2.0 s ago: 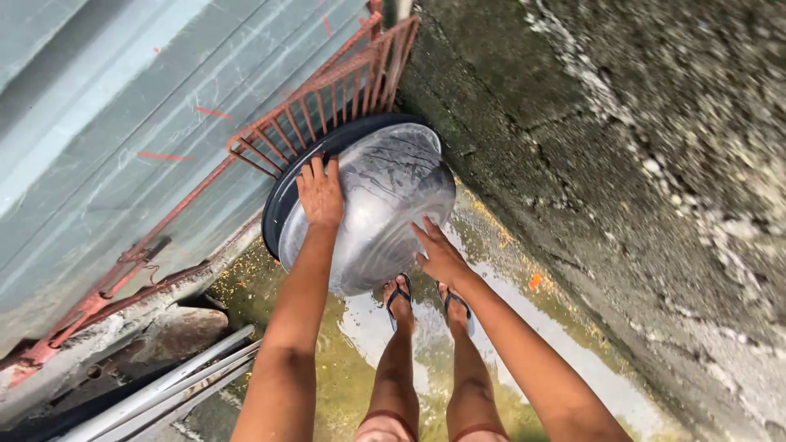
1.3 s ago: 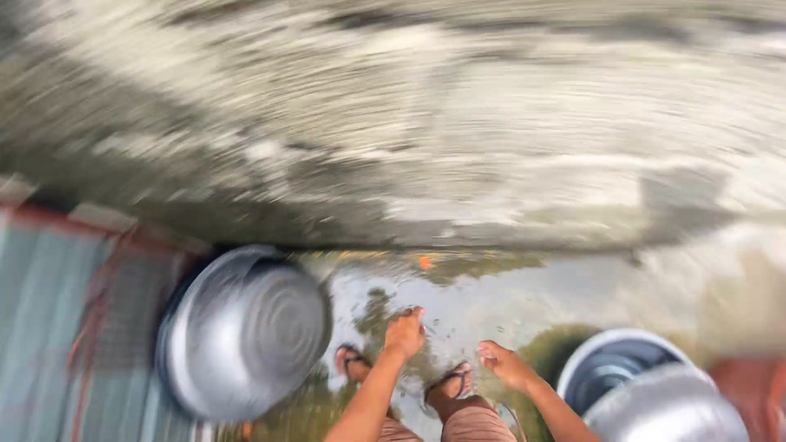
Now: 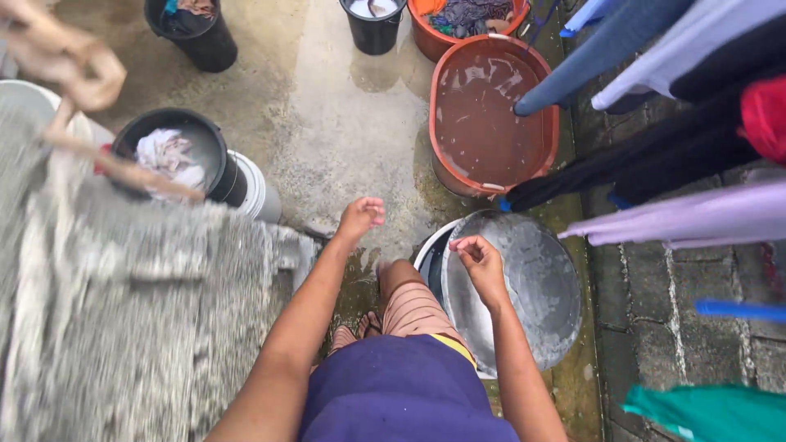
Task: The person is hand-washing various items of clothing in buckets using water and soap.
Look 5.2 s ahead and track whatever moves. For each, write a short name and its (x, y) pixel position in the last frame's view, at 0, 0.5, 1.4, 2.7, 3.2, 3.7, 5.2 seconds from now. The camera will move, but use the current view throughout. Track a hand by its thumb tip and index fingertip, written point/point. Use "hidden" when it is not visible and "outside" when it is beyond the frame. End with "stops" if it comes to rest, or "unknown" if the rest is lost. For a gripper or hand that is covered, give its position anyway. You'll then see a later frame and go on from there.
bundle of black, navy and pink clothes: (192, 12) (192, 12) (192, 12) (228, 59) outside outside (485, 25)
left hand: (376, 209)/(382, 202) (309, 98)/(311, 96) outside (211, 51)/(203, 56) outside outside outside
right hand: (459, 249)/(459, 246) (417, 49)/(410, 62) outside (232, 49)/(240, 48) outside outside outside

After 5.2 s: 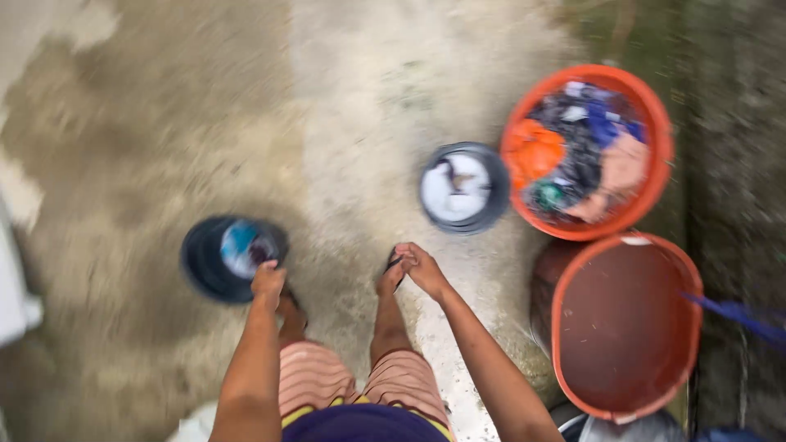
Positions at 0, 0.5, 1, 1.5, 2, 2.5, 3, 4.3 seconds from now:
black plastic bucket: (232, 258) (232, 258) (232, 258) (232, 258) (232, 258) (240, 261) (268, 242) (468, 234)
bundle of teal and purple clothes: (247, 243) (247, 243) (267, 254) (231, 270) (300, 280) (345, 258) (483, 224) (588, 123)
left hand: (287, 268)/(276, 259) (241, 270)/(218, 253) (271, 259)/(260, 247) (188, 283)/(180, 265) (227, 279)/(239, 252) (289, 270)/(271, 254) (262, 263)/(264, 246) (465, 257)/(457, 257)
right hand: (404, 264)/(398, 250) (269, 265)/(261, 256) (268, 276)/(265, 252) (240, 268)/(243, 260) (248, 281)/(235, 233) (298, 251)/(306, 234) (461, 204)/(479, 204) (489, 295)/(470, 292)

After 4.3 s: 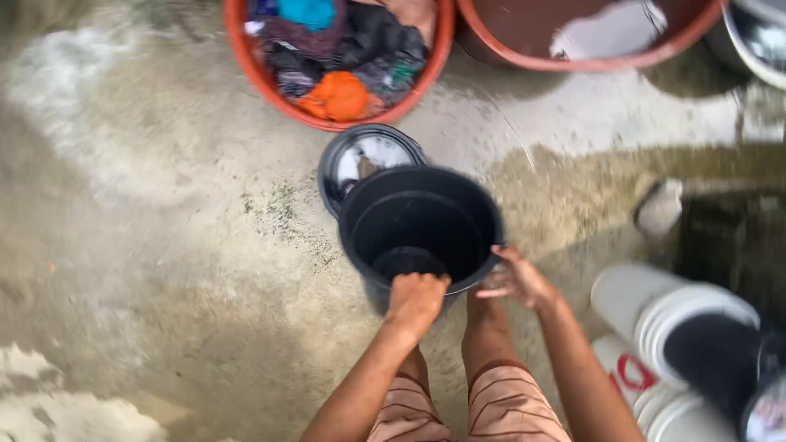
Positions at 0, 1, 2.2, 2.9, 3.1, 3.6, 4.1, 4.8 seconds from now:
black plastic bucket: (420, 238) (582, 405) (580, 433) stops
black bucket with sudsy laundry: (370, 160) (370, 160) (370, 160) (391, 187) (450, 234) (578, 329) (590, 358) (590, 358)
left hand: (439, 285)/(439, 288) (575, 374)/(587, 359) (422, 231)/(408, 202) (415, 227)/(413, 213) (462, 276)/(465, 263) (548, 364)/(560, 351) (540, 391)/(545, 383) outside
right hand: (493, 247)/(490, 247) outside (521, 336)/(527, 324) (470, 311)/(475, 297) (496, 347)/(499, 336) outside outside outside

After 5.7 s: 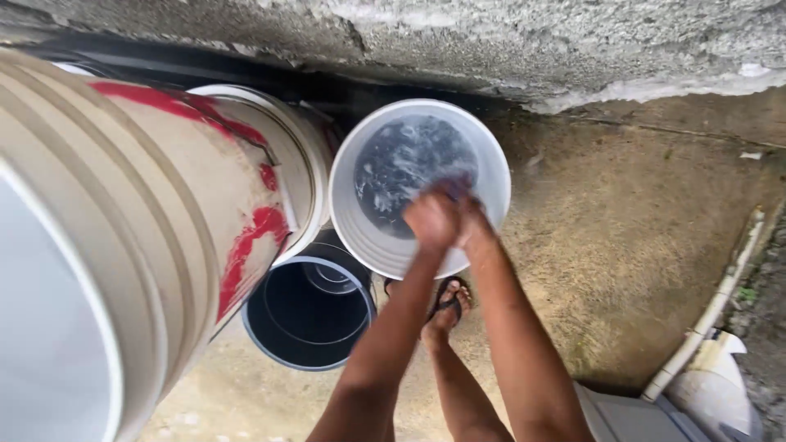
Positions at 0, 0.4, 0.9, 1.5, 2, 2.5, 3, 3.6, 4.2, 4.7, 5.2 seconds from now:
blue cloth: (453, 190) (431, 212) (435, 203) (431, 185) (428, 200) (421, 170) (431, 195) (426, 195) (435, 187) (426, 180) (422, 184)
left hand: (458, 197)/(450, 200) (392, 170)/(381, 172) (464, 205)/(454, 227) (451, 201)/(440, 206) (392, 162)/(389, 167) (398, 180)/(382, 157) (421, 168)/(416, 178) (385, 160)/(379, 167) (445, 195)/(442, 197) (392, 150)/(387, 153) (462, 172)/(459, 175)
right hand: (455, 178)/(440, 200) (471, 187)/(457, 200) (446, 183)/(433, 194) (463, 176)/(445, 184) (448, 186)/(447, 201) (446, 203)/(441, 192) (440, 169)/(431, 178) (451, 168)/(435, 185) (429, 181)/(418, 187) (460, 167)/(445, 170) (440, 170)/(432, 177)

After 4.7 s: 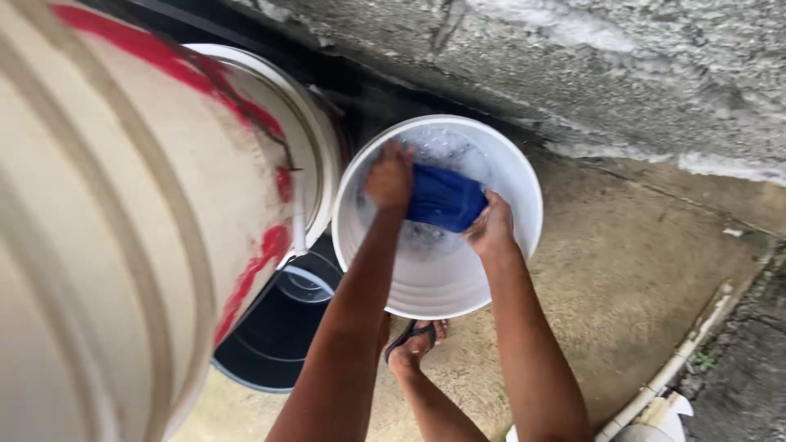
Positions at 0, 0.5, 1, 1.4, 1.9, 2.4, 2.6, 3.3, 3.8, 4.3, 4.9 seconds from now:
blue cloth: (442, 198) (437, 200) (433, 214) (422, 250) (571, 399) outside (587, 432) hidden hidden hidden outside
left hand: (418, 160)/(410, 161) (495, 203)/(490, 204) (409, 190)/(400, 180) (413, 245)/(410, 249) (533, 384)/(543, 304) outside/(555, 401) (546, 412)/(537, 357) unknown
right hand: (484, 193)/(467, 192) (460, 191)/(448, 195) (454, 209)/(460, 207) (430, 264)/(428, 241) (580, 434)/(609, 322) (675, 416)/(620, 414) outside/(739, 428) outside outside unknown

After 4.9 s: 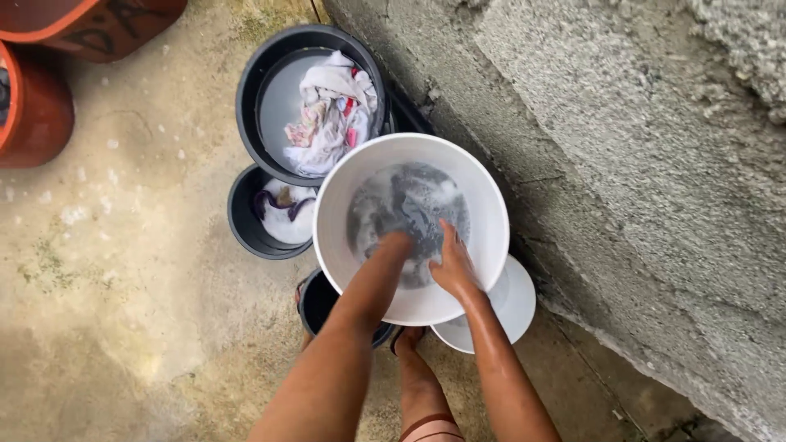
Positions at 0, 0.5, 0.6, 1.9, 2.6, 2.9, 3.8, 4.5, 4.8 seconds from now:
blue cloth: (423, 229) (398, 219) (399, 237) (374, 246) (205, 60) (281, 109) hidden (280, 97) hidden
left hand: (417, 234)/(428, 221) (386, 203)/(391, 199) (396, 197)/(403, 208) (369, 263)/(359, 240) (210, 81)/(206, 40) (263, 121)/(280, 100) (329, 81)/(318, 85) (281, 97)/(283, 87) (284, 98)/(293, 88)
right hand: (430, 262)/(442, 218) (406, 251)/(418, 226) (383, 254)/(392, 233) (405, 213)/(381, 224) (271, 138)/(278, 120) (304, 150)/(327, 131) (290, 129)/(303, 110) (328, 164)/(343, 152) (312, 157)/(320, 146)

